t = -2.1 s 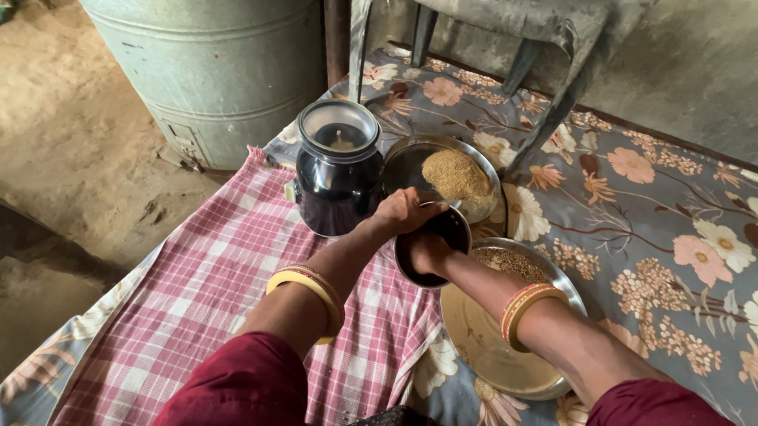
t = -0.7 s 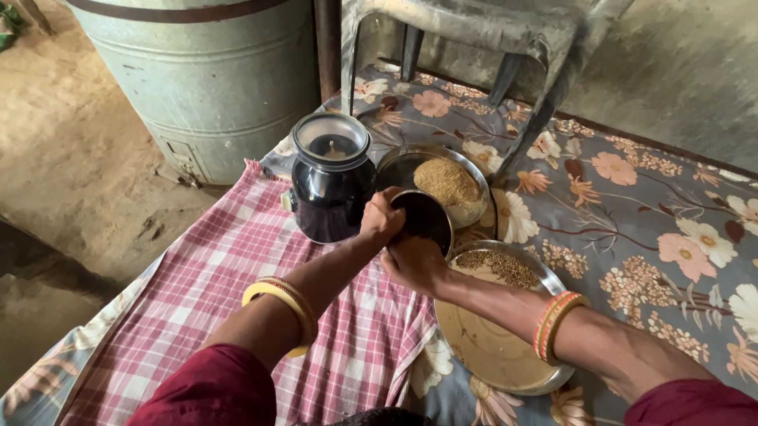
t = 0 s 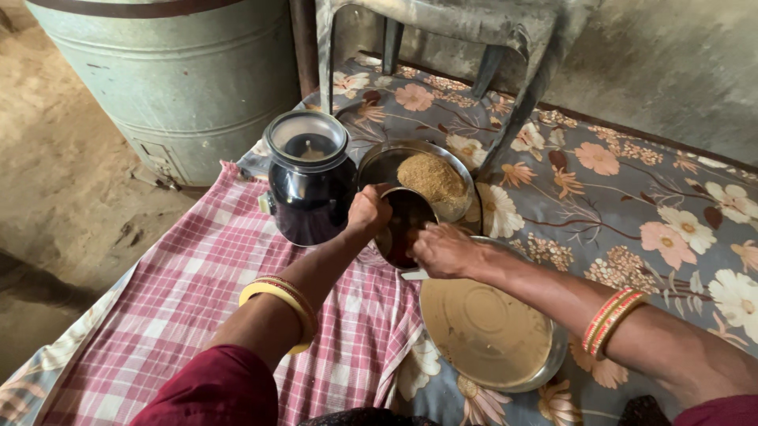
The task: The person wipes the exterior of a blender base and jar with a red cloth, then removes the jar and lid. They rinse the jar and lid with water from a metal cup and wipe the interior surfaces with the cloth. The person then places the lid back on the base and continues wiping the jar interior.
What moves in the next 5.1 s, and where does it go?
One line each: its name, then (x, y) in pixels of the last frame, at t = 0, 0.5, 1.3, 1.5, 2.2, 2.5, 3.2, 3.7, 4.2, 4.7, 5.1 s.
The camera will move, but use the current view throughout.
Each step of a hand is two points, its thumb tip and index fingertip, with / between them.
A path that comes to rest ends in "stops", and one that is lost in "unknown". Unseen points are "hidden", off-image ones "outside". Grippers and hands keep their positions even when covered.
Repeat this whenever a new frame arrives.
red cloth: (411, 251) (398, 263) hidden hidden hidden hidden hidden hidden hidden (407, 268) hidden
left hand: (384, 198)/(391, 187) (402, 190)/(398, 189) (405, 193)/(401, 191) (406, 192)/(400, 189) (400, 199)/(393, 189) (399, 200)/(392, 191) (404, 204)/(399, 193) (401, 201)/(395, 191) (401, 203)/(396, 193) (395, 206)/(390, 190) (392, 204)/(387, 196)
right hand: (424, 260)/(417, 256) (398, 254)/(391, 257) (402, 254)/(401, 254) (413, 250)/(410, 247) (407, 260)/(403, 260) (427, 262)/(423, 261) (394, 256)/(392, 252) (394, 246)/(389, 243) (387, 248)/(383, 244) (411, 265)/(391, 263) (411, 275)/(407, 265)

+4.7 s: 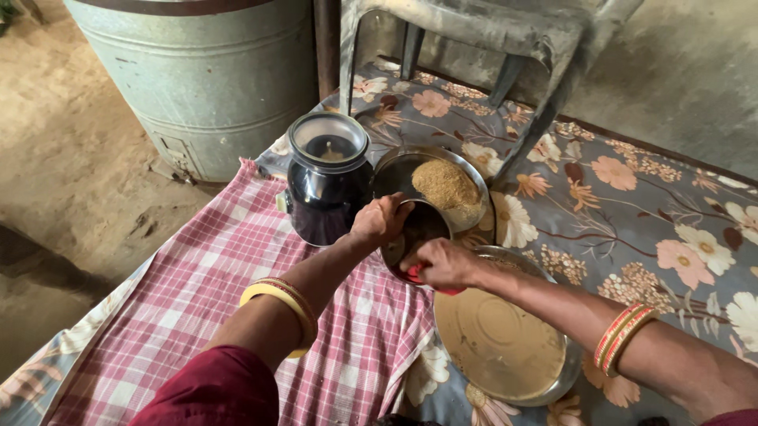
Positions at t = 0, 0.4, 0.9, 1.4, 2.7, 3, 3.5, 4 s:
red cloth: (418, 275) hidden hidden hidden hidden (410, 259) hidden hidden
left hand: (408, 211)/(404, 196) (406, 209)/(401, 201) (398, 209)/(402, 192) (400, 207)/(403, 199) (401, 209)/(401, 205) (403, 208)/(399, 201) (406, 216)/(406, 211) (427, 220)/(426, 211)
right hand: (423, 272)/(403, 268) (421, 282)/(418, 271) (383, 256)/(395, 271) (381, 254)/(394, 271) (415, 278)/(411, 278) (419, 270)/(425, 270) (419, 282)/(420, 288) (402, 266)/(401, 266)

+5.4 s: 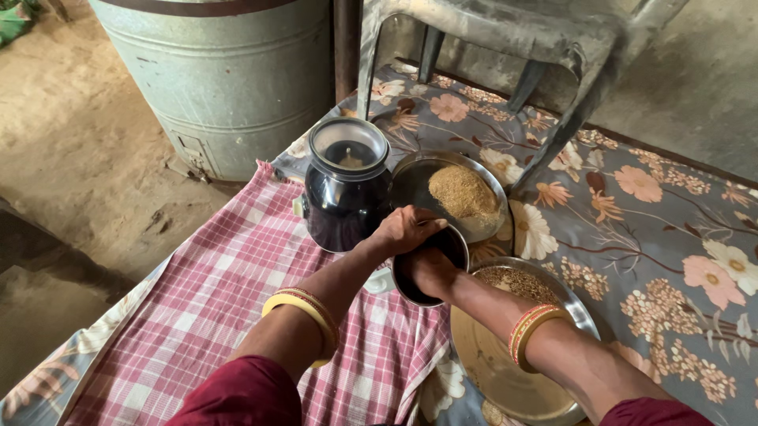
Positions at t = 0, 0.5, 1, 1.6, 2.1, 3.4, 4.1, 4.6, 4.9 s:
steel blender jar: (430, 263) (424, 257) (430, 261) (427, 259) (431, 262) (430, 261) (415, 252) (421, 255) (421, 261)
left hand: (443, 224)/(439, 220) (433, 213)/(426, 212) (444, 219)/(439, 216) (436, 213)/(429, 213) (444, 217)/(439, 216) (442, 217)/(435, 216) (422, 205)/(419, 211) (429, 209)/(424, 211) (433, 216)/(427, 220)
right hand: (412, 263)/(404, 261) (408, 249)/(404, 246) (402, 262)/(397, 261) (405, 261)/(401, 260) (417, 253)/(416, 252) (412, 252)/(411, 246) (425, 241)/(422, 248) (399, 265)/(394, 265) (402, 258)/(394, 254)

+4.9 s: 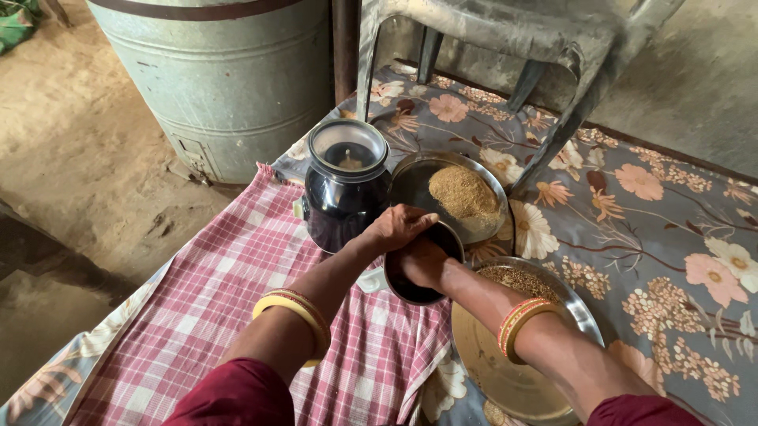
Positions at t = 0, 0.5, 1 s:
left hand: (436, 217)/(430, 220) (435, 234)/(443, 224) (417, 230)/(419, 223)
right hand: (404, 259)/(397, 255) (405, 274)/(405, 262) (466, 263)/(455, 254)

